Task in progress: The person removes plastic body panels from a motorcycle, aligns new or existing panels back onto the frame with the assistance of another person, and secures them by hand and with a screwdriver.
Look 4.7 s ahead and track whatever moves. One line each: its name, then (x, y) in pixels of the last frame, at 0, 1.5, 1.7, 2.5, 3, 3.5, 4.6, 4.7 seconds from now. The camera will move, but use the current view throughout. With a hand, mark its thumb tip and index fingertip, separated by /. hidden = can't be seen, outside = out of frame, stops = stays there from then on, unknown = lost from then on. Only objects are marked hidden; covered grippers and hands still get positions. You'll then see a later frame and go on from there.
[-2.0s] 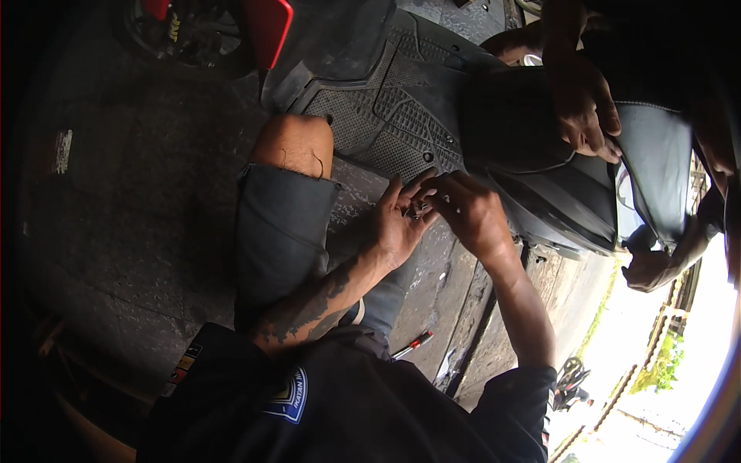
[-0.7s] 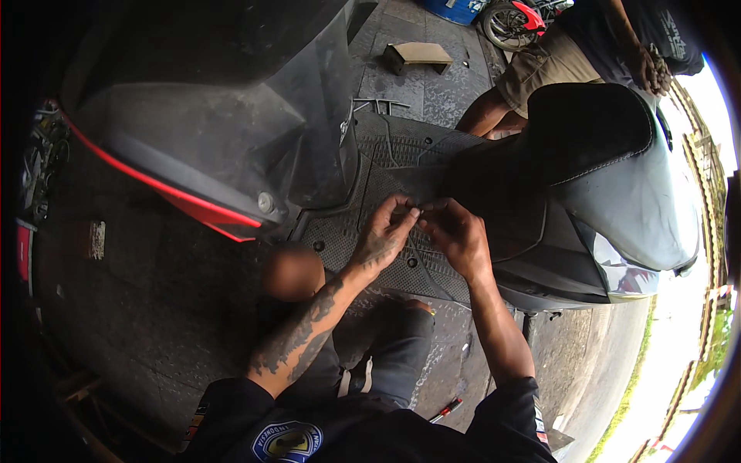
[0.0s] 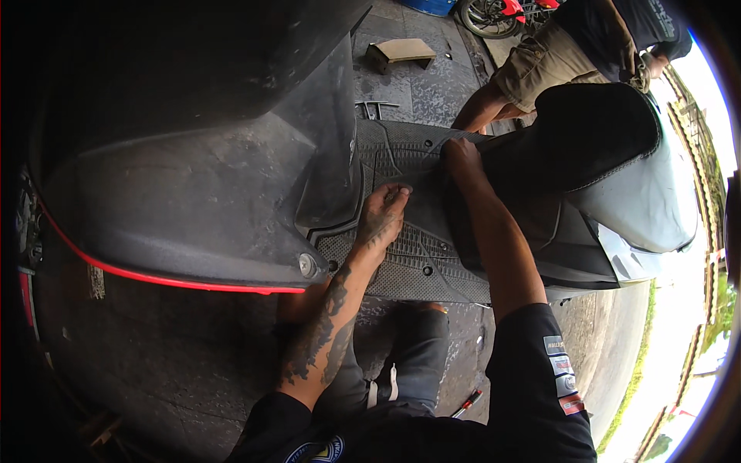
handful of small screws: hidden (384, 202) (393, 205) (399, 212) hidden hidden hidden hidden
left hand: (409, 188)/(412, 191) (370, 169)/(410, 160) (375, 174)/(413, 166) (395, 189)/(410, 179) (381, 184)/(397, 190) (379, 183)/(395, 191) stops
right hand: (450, 151)/(449, 153) (444, 159)/(447, 154) (431, 181)/(430, 169) (415, 201)/(410, 189) (444, 153)/(446, 148) (440, 167)/(443, 156) (445, 157)/(445, 156) (446, 156)/(445, 157)

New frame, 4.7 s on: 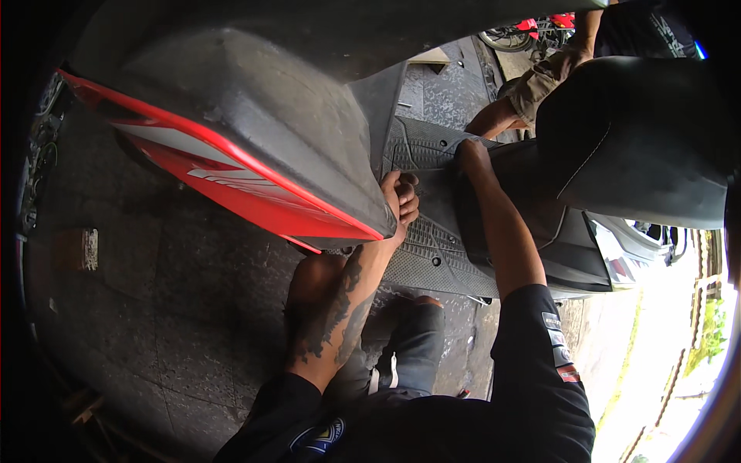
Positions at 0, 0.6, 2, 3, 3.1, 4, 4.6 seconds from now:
red and black screwdriver: hidden hidden (456, 378) (500, 250) (501, 251) (517, 263) (536, 266)
left hand: (397, 170)/(413, 181) (394, 167)/(408, 177) (408, 323)/(403, 340) (445, 228)/(445, 219) (445, 228)/(445, 219) (440, 227)/(438, 219) (445, 231)/(438, 223)
right hand: (462, 152)/(461, 153) (471, 170)/(474, 175) (476, 378)/(487, 370) (503, 244)/(532, 218) (504, 243)/(531, 218) (500, 232)/(515, 203) (491, 217)/(504, 185)

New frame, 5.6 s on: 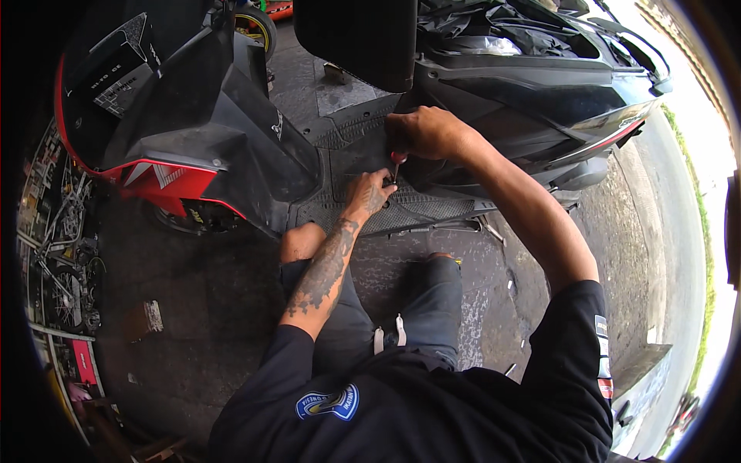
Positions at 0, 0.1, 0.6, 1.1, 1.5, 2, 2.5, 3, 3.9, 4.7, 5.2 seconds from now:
red and black screwdriver: (398, 156) (402, 157) (398, 160) (396, 158) (404, 156) (475, 257) (473, 279) (479, 270) (444, 261) (459, 183) (457, 142)
left hand: (395, 186)/(389, 178) (395, 185)/(389, 177) (391, 184)/(387, 176) (389, 183)/(388, 176) (392, 184)/(391, 176) (391, 181)/(385, 176) (393, 178)/(381, 175) (393, 186)/(384, 183) (399, 194)/(421, 189) (429, 106)/(448, 108) (427, 75)/(447, 81)
right hand: (400, 149)/(400, 131) (405, 151)/(404, 133) (402, 154)/(401, 123) (405, 147)/(393, 124) (414, 146)/(423, 128) (508, 263)/(505, 257) (502, 290)/(493, 290) (494, 295)/(489, 291) (461, 297)/(464, 271) (458, 231)/(481, 193) (457, 188)/(475, 142)

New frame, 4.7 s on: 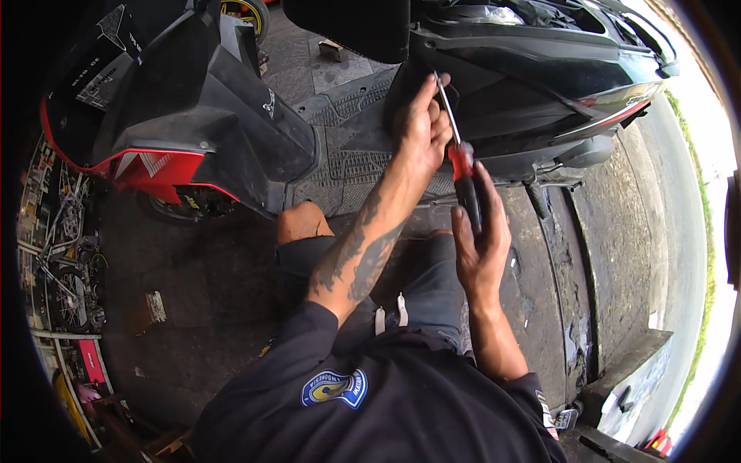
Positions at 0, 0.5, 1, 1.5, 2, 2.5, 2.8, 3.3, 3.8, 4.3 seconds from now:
red and black screwdriver: (461, 156) (458, 114) (453, 103) (457, 85) (472, 99) (471, 105) (473, 95) (470, 106) stops
left hand: (428, 77)/(448, 80) (425, 46)/(446, 52) (428, 42)/(448, 50) (430, 44)/(448, 51) (445, 56)/(472, 59) (441, 59)/(477, 73) (479, 90)/(510, 114) (470, 94)/(497, 113) (452, 86)/(487, 103) (466, 91)/(504, 114)
right hand: (460, 206)/(484, 166) (458, 161)/(477, 112) (459, 165)/(447, 117) (461, 149)/(454, 104) (487, 126)/(494, 110) (499, 133)/(498, 149) (520, 117)/(520, 138) (499, 142)/(507, 148) (483, 161)/(515, 146) (501, 149)/(505, 165)

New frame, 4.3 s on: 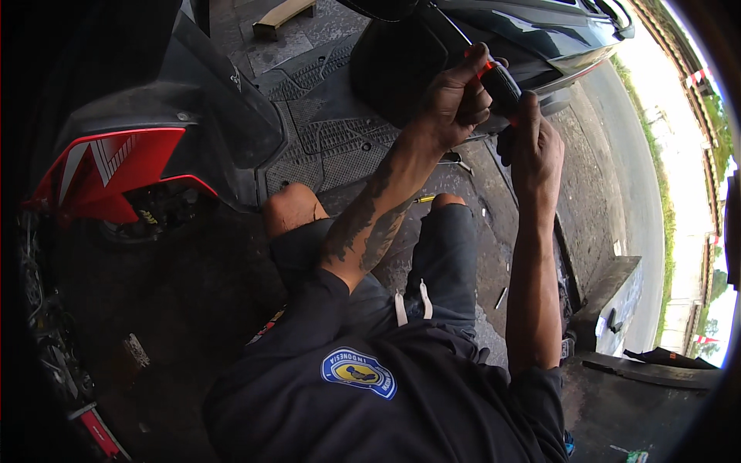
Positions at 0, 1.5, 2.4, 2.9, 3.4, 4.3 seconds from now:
red and black screwdriver: (478, 63) (469, 101) (393, 100) (383, 93) (395, 87) (391, 89)
left hand: (478, 46)/(507, 68) (409, 82)/(420, 86) (378, 112)/(386, 124) (378, 115)/(389, 116) (381, 90)/(396, 108) (377, 85)/(394, 96)
right hand: (516, 100)/(510, 115) (510, 121)/(505, 90) (426, 93)/(407, 80) (409, 78)/(391, 73) (408, 65)/(411, 59) (403, 66)/(406, 53)

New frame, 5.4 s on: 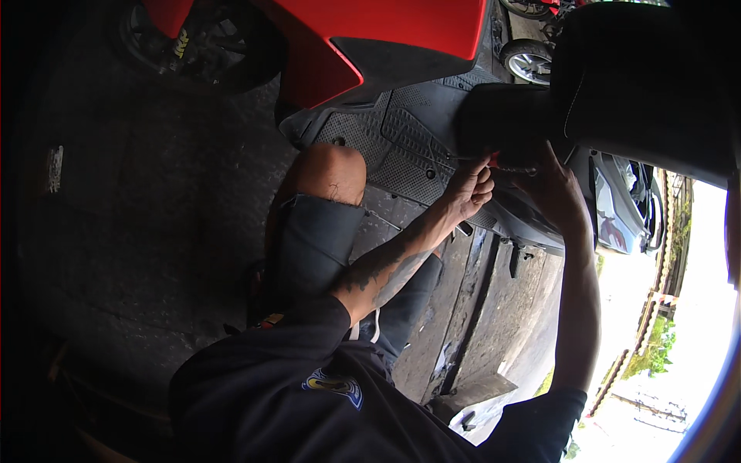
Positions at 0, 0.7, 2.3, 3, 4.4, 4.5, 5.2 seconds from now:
red and black screwdriver: (494, 160) (488, 154) (478, 147) (478, 144) (490, 78) (490, 73) (490, 72)
left hand: (485, 150)/(487, 164) (478, 146)/(482, 163) (443, 147)/(431, 153) (439, 146)/(432, 145) (412, 65)/(410, 64) (413, 66)/(415, 64) (418, 69)/(422, 67)
right hand: (527, 155)/(527, 146) (514, 155)/(520, 148) (499, 143)/(513, 124) (495, 138)/(503, 122) (486, 42)/(493, 43) (494, 43)/(499, 45) (497, 46)/(503, 46)

